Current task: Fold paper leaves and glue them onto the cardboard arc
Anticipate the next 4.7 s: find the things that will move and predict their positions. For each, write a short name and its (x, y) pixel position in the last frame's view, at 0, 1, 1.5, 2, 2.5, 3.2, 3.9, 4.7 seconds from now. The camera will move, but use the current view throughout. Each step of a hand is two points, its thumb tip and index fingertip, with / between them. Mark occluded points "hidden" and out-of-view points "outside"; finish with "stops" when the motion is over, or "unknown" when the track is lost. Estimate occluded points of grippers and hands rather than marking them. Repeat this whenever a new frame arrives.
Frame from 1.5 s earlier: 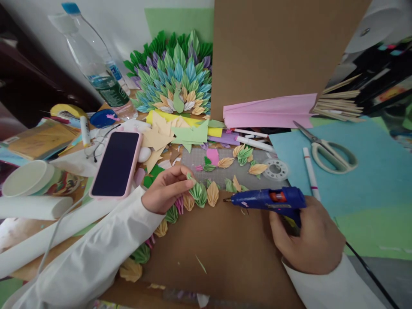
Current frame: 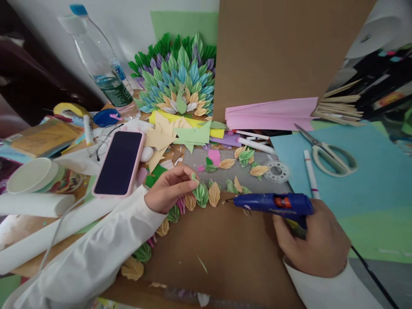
blue hot glue gun: (281, 205) (271, 203) (270, 202) (269, 201) (270, 200) (354, 183) (353, 180) (321, 194)
light green folded paper leaf: (196, 187) (227, 196) (225, 199) (228, 199) (227, 199) (220, 205) stops
left hand: (199, 183)/(196, 181) (233, 191)/(232, 191) (231, 192)/(228, 192) (215, 214)/(233, 204) (214, 208)/(231, 203) (200, 215)/(206, 185) (187, 183)/(196, 172) (229, 163)/(223, 164)
right hand: (278, 206)/(285, 205) (269, 213)/(284, 217) (267, 213)/(282, 214) (268, 213)/(279, 210) (270, 212)/(281, 208) (324, 197)/(348, 204) (323, 193)/(340, 200) (298, 203)/(317, 208)

